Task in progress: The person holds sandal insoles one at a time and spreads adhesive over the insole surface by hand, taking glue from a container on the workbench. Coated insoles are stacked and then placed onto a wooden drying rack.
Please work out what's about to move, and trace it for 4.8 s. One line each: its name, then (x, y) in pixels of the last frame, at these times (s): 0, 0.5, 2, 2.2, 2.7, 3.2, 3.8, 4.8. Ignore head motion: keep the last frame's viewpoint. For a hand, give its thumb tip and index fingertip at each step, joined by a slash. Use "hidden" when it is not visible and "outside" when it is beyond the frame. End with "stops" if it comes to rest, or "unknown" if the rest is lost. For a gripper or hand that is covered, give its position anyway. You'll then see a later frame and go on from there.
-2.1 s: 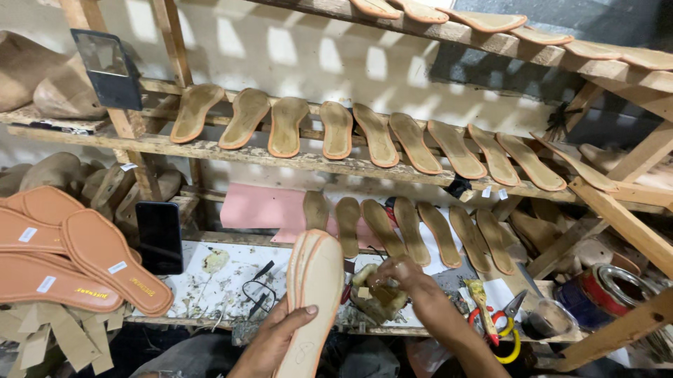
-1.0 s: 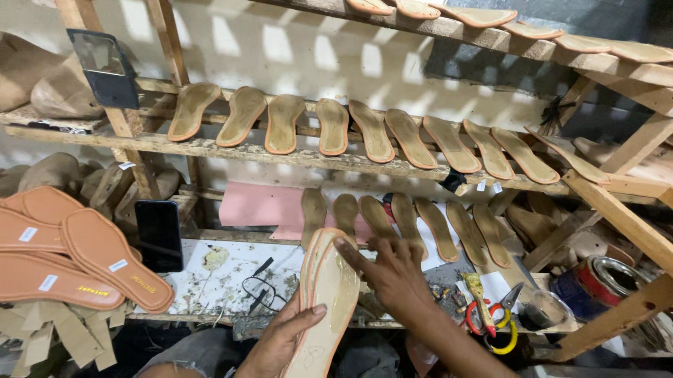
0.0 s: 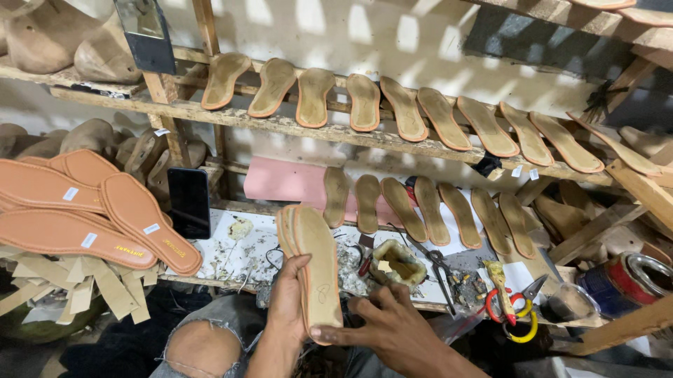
tan insole with orange rim: (318, 273) (342, 278) (285, 203) (305, 180) (306, 189) stops
tan insole with orange rim: hidden hidden (255, 262) (256, 257) (272, 258) (306, 268) (354, 279) (375, 285)
left hand: (306, 255)/(320, 245) (329, 275)/(337, 243) (266, 240)/(244, 231) (269, 244)/(243, 235) (276, 246)/(274, 236) (309, 259)/(308, 243) (343, 283)/(347, 256) (371, 271)/(375, 246)
right hand: (373, 327)/(318, 333) (397, 247)/(369, 214) (325, 245)/(341, 221) (317, 212)/(337, 193) (318, 239)/(328, 207) (385, 277)/(389, 267) (403, 273)/(380, 240) (410, 269)/(391, 227)

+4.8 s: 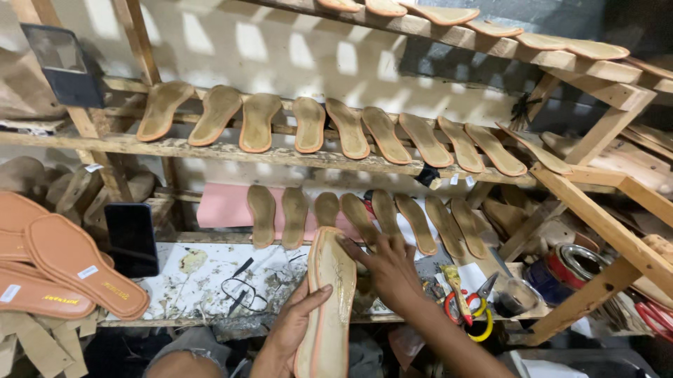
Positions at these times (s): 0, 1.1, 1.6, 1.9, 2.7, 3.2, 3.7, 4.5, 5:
tan insole with orange rim: (331, 302) (301, 281) (331, 297) (317, 298) (300, 287) (262, 269) (236, 209) (232, 213) (235, 220)
tan insole with orange rim and pen marks: hidden hidden hidden hidden (279, 307) (237, 288) (198, 278) (214, 275) (281, 268)
left hand: (325, 289)/(330, 263) (285, 271)/(294, 249) (317, 295)/(317, 257) (295, 278)/(321, 273) (290, 287)/(288, 253) (255, 275)/(218, 242) (213, 265)/(165, 248) (228, 270)/(199, 249) (281, 290)/(282, 241)
right hand: (366, 283)/(344, 243) (366, 338)/(325, 330) (361, 273)/(341, 241) (352, 304)/(308, 291) (351, 315)/(310, 295) (314, 315)/(325, 275) (249, 246)/(266, 216) (241, 241)/(256, 209) (322, 244)/(337, 202)

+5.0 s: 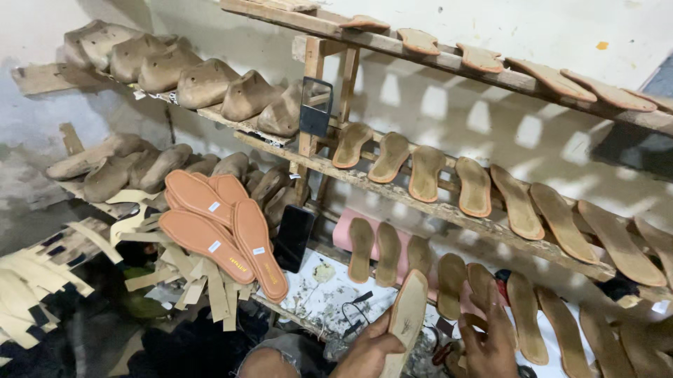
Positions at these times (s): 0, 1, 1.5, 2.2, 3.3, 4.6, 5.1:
tan insole with orange rim and pen marks: (405, 323) (417, 371) outside outside outside (419, 366) outside
left hand: (401, 347)/(412, 296) (415, 375)/(421, 328) outside/(457, 334) outside/(449, 343) (416, 359)/(437, 326) (396, 327)/(431, 321) (403, 339)/(434, 335)
right hand: (452, 316)/(481, 277) outside outside/(469, 342) (493, 366)/(454, 332) outside/(470, 336) outside/(416, 370) outside/(412, 370)

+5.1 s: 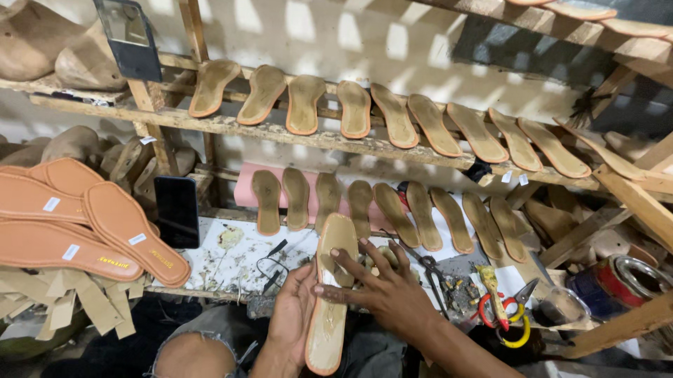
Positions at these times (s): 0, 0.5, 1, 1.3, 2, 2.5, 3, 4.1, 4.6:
tan insole with orange rim and pen marks: (331, 294) (303, 277) (326, 279) (342, 286) (292, 270) (239, 197) stops
stack of orange insoles: (84, 220) (84, 220) (84, 220) (84, 220) (84, 220) (84, 220) (84, 220) (98, 220) (104, 223)
left hand: (307, 267)/(336, 254) (291, 261)/(310, 247) (313, 278)/(326, 239) (332, 292)/(341, 251) (283, 260)/(266, 236) (205, 253)/(173, 247) (227, 255)/(209, 242) (84, 216)/(48, 238) (113, 217)/(79, 220)
right hand: (370, 291)/(319, 291) (365, 345)/(314, 340) (369, 291)/(337, 275) (388, 257)/(344, 239) (329, 325)/(347, 257) (243, 222)/(274, 189) (247, 219)/(257, 190) (314, 263)/(327, 231) (314, 265)/(324, 232)

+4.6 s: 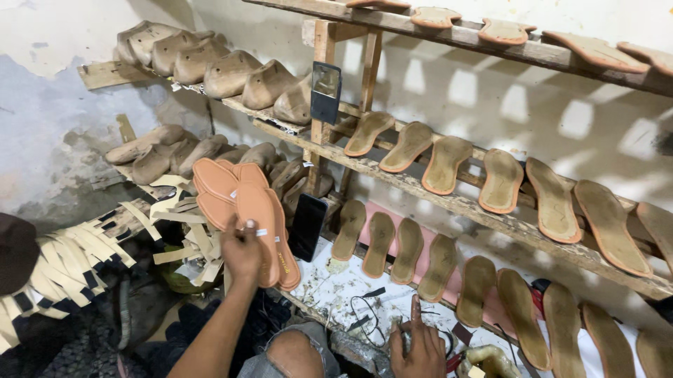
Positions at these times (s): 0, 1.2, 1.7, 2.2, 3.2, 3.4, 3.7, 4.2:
stack of orange insoles: (244, 218) (241, 211) (241, 211) (245, 216) (252, 224) (254, 225) (253, 224) (199, 208)
left hand: (251, 216)/(232, 210) (238, 178)/(213, 183) (242, 182)/(175, 187) (243, 173)/(192, 176) (257, 186)/(208, 182) (261, 188)/(218, 181) (260, 190)/(213, 179) (183, 184)/(146, 173)

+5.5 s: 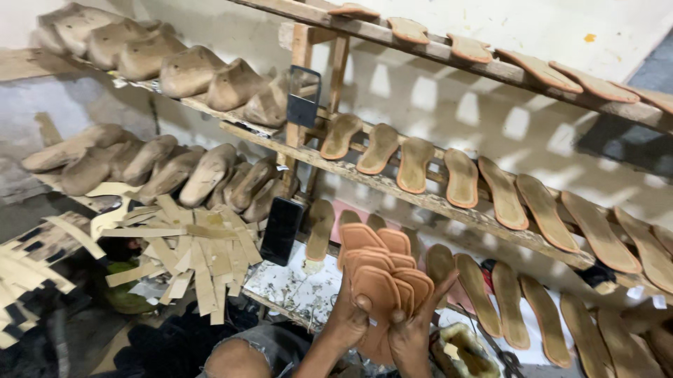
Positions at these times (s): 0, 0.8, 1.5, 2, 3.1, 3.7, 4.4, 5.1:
stack of orange insoles: (379, 286) (362, 305) (372, 319) (362, 308) (356, 317) (365, 321) (335, 295) (350, 311)
small stack of orange-rimmed insoles: hidden hidden hidden hidden hidden hidden (378, 319) (403, 338)
left hand: (361, 308)/(365, 257) (316, 282)/(363, 276) (373, 304)/(359, 274) (375, 308)/(363, 289) (351, 309)/(364, 293) (365, 306)/(366, 301) (334, 295)/(358, 278) (364, 314)/(360, 291)
right hand: (396, 316)/(459, 278) (348, 299)/(426, 260) (382, 357)/(441, 318) outside/(424, 310) outside/(432, 326) (377, 374)/(427, 321) (377, 364)/(390, 320) outside/(392, 337)

